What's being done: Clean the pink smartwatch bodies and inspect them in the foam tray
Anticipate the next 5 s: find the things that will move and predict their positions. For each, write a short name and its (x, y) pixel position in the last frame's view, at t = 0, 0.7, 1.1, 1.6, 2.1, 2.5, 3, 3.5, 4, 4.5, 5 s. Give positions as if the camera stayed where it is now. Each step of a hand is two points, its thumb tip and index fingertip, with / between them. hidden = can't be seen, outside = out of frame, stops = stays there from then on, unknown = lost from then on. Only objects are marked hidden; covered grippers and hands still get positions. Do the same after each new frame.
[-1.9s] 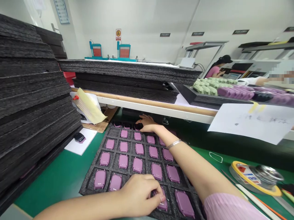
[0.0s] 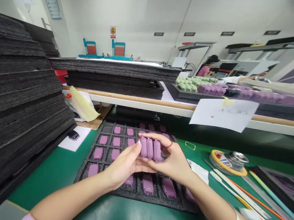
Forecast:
pink smartwatch body: (157, 151) (169, 165) (162, 167) (165, 171) (168, 163) (167, 164) (167, 161) (167, 162) (163, 167) (160, 165) (163, 168)
pink smartwatch body: (150, 149) (157, 165) (153, 167) (155, 172) (159, 164) (158, 163) (157, 161) (157, 161) (153, 163) (150, 166) (152, 171)
pink smartwatch body: (144, 147) (150, 161) (145, 163) (147, 173) (150, 161) (149, 160) (149, 159) (148, 158) (145, 162) (142, 167) (145, 171)
left hand: (142, 137)/(153, 149) (171, 179)/(164, 159) (170, 183)/(164, 164) (171, 186)/(170, 160) (171, 196)/(148, 128) (168, 175)/(160, 152) (172, 187)/(162, 152) (163, 163)/(161, 152) (166, 171)/(159, 154) (168, 183)/(163, 155) (165, 176)/(170, 163)
right hand: (142, 155)/(141, 134) (145, 169)/(155, 136) (144, 173)/(154, 142) (179, 154)/(155, 128) (142, 174)/(160, 125) (143, 168)/(161, 128) (142, 170)/(156, 127) (142, 167)/(157, 129) (142, 171)/(159, 131) (175, 174)/(172, 126) (155, 169)/(144, 132)

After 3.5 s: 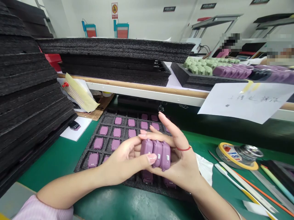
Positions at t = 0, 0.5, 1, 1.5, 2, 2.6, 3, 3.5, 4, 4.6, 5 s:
pink smartwatch body: (166, 156) (161, 162) (159, 159) (160, 162) (150, 155) (147, 151) (148, 153) (148, 154) (151, 155) (145, 110) (131, 115)
pink smartwatch body: (157, 153) (153, 155) (149, 158) (153, 163) (140, 148) (135, 152) (135, 155) (134, 156) (135, 151) (139, 157) (144, 158)
pink smartwatch body: (147, 150) (143, 154) (139, 159) (143, 163) (135, 146) (128, 146) (129, 145) (129, 145) (130, 144) (134, 150) (136, 158)
clear screen film: hidden hidden hidden hidden hidden (161, 139) (186, 118) (151, 155) hidden hidden hidden
left hand: (162, 156)/(162, 144) (165, 164)/(159, 146) (166, 178)/(163, 147) (164, 170)/(171, 156) (156, 145)/(159, 141) (143, 131)/(152, 141) (140, 132)/(154, 145) (145, 133)/(152, 146) (147, 134)/(147, 148) (151, 138)/(152, 149) (146, 134)/(158, 154)
right hand: (140, 159)/(157, 119) (139, 163)/(158, 121) (174, 170)/(175, 115) (152, 163)/(143, 122) (141, 157)/(147, 123) (165, 140)/(169, 145) (191, 134)/(213, 128) (182, 179)/(155, 169) (141, 167)/(147, 141) (141, 113)/(144, 110) (129, 110)/(129, 107)

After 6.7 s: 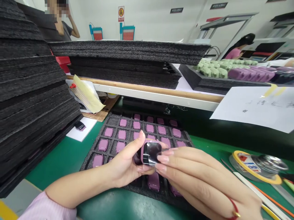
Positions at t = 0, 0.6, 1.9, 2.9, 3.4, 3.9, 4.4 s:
pink smartwatch body: (151, 153) (152, 157) (126, 115) stops
pink smartwatch body: (138, 157) (138, 156) (143, 149) (145, 155) (149, 156) (150, 156) (150, 159)
clear screen film: hidden hidden hidden (146, 154) (178, 128) (150, 158) hidden
left hand: (149, 131)/(162, 151) (150, 130)/(156, 152) (141, 127)/(153, 148) (147, 127)/(159, 151) (149, 128)/(165, 155) (151, 130)/(162, 156) (155, 139)/(155, 156)
right hand: (180, 175)/(158, 167) (146, 168)/(153, 142) (143, 142)/(146, 132) (147, 165)/(150, 163) (193, 139)/(203, 139) (181, 180)/(157, 171) (140, 166)/(144, 142)

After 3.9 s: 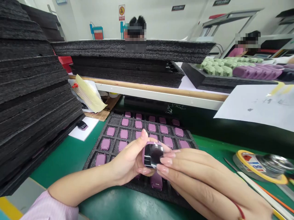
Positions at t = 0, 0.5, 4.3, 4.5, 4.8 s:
pink smartwatch body: (153, 155) (153, 158) (123, 119) (123, 119) hidden
left hand: (155, 129)/(166, 155) (159, 138)/(159, 155) outside/(235, 209) unknown
right hand: (186, 179)/(162, 170) (144, 165)/(148, 141) unknown

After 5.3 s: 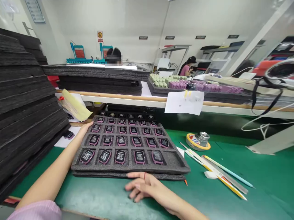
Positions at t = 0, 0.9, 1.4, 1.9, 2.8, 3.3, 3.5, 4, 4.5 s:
black foam tray of lit-screen watches: (128, 140) (126, 143) (122, 151) (120, 152) (126, 153) stops
orange stick tool: (186, 182) hidden hidden (180, 162) (161, 142) (163, 135) (161, 134) (165, 143) (165, 142)
left hand: (97, 120)/(98, 120) (93, 126)/(94, 128) (85, 134)/(86, 133) (83, 136)/(83, 135) (133, 147)/(133, 134) (132, 141)/(130, 131) (134, 147)/(133, 135) (132, 147)/(132, 133) (133, 146)/(132, 132)
right hand: (132, 184)/(127, 183) (167, 150)/(170, 142) (193, 171)/(179, 160) (177, 164)/(184, 169) (151, 136)/(146, 136) (155, 131)/(155, 133) (153, 131)/(153, 134) (156, 138)/(154, 140) (157, 138)/(156, 140)

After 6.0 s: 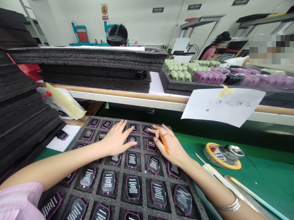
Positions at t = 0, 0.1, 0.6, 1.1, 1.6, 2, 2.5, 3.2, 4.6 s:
orange stick tool: (164, 141) (166, 141) (181, 147) (180, 146) (193, 166) (193, 171) (193, 172) (184, 203) outside
left hand: (136, 144)/(132, 127) (137, 143)/(133, 127) (130, 153)/(130, 136) (131, 160)/(133, 141) (131, 161)/(132, 141) (130, 160)/(130, 139) (130, 170)/(134, 150) (127, 188)/(134, 161) (121, 218)/(131, 186)
right hand: (154, 137)/(156, 140) (156, 137)/(159, 140) (171, 140)/(173, 144) (171, 141)/(174, 144) (178, 157)/(182, 161) (178, 163)/(183, 168) (179, 162)/(184, 167) (167, 191)/(172, 196) outside

